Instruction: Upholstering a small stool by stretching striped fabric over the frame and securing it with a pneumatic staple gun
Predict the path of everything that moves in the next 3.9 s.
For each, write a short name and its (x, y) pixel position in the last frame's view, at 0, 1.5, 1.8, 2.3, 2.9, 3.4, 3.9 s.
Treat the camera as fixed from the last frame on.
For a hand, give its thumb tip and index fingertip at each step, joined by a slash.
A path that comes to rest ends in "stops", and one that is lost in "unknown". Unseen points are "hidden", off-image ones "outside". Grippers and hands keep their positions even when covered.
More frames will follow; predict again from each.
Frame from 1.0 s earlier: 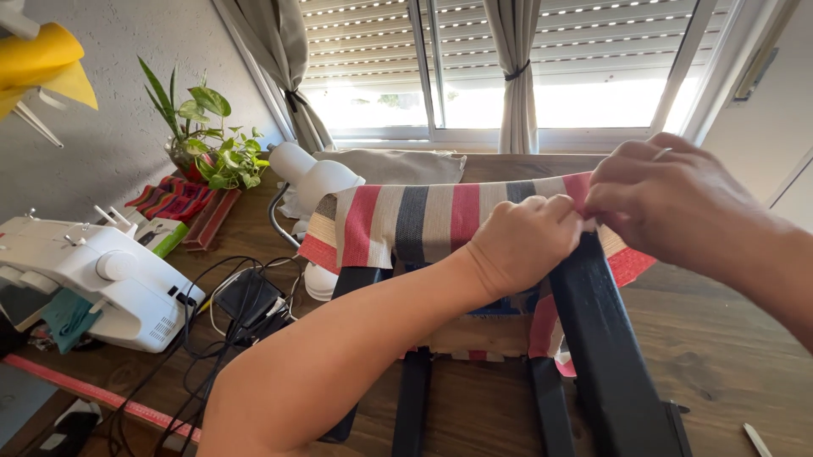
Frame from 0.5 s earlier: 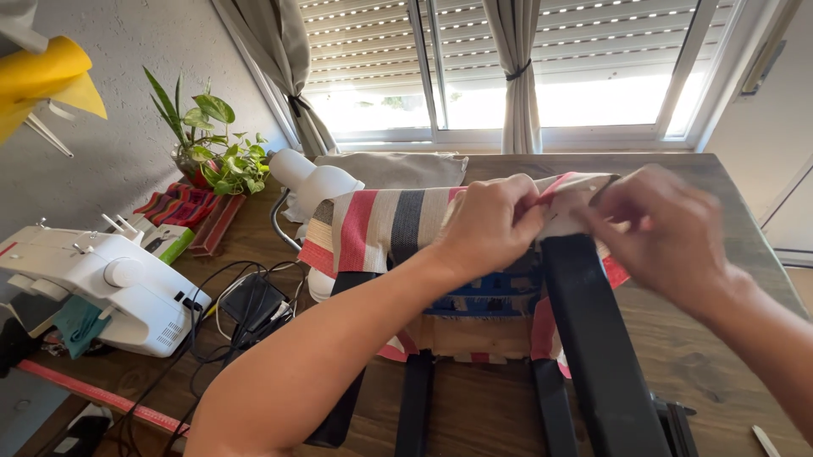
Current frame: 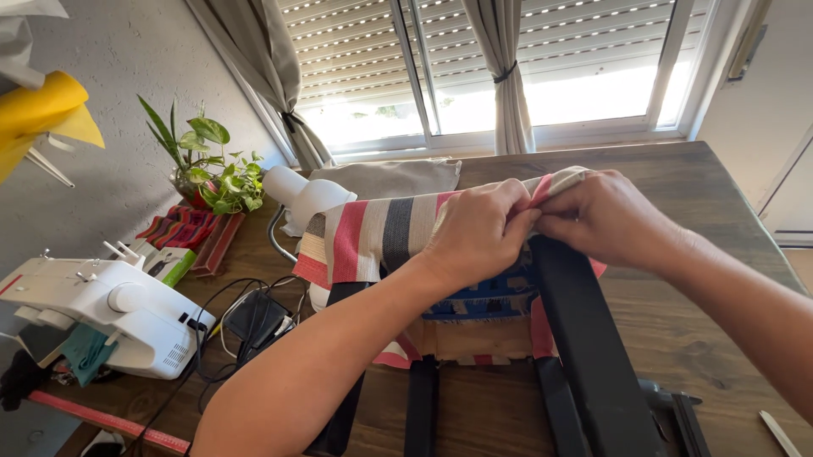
left hand: (534, 213)/(522, 215) (550, 221)/(535, 223) (561, 229)/(557, 227) (549, 215)/(557, 229) (531, 235)/(559, 220) (552, 228)/(541, 236) (562, 238)/(549, 239)
right hand: (540, 222)/(545, 232) (559, 233)/(558, 257) (597, 249)/(576, 243) (592, 229)/(571, 211) (599, 235)/(593, 233) (619, 230)/(579, 217) (615, 224)/(588, 214)

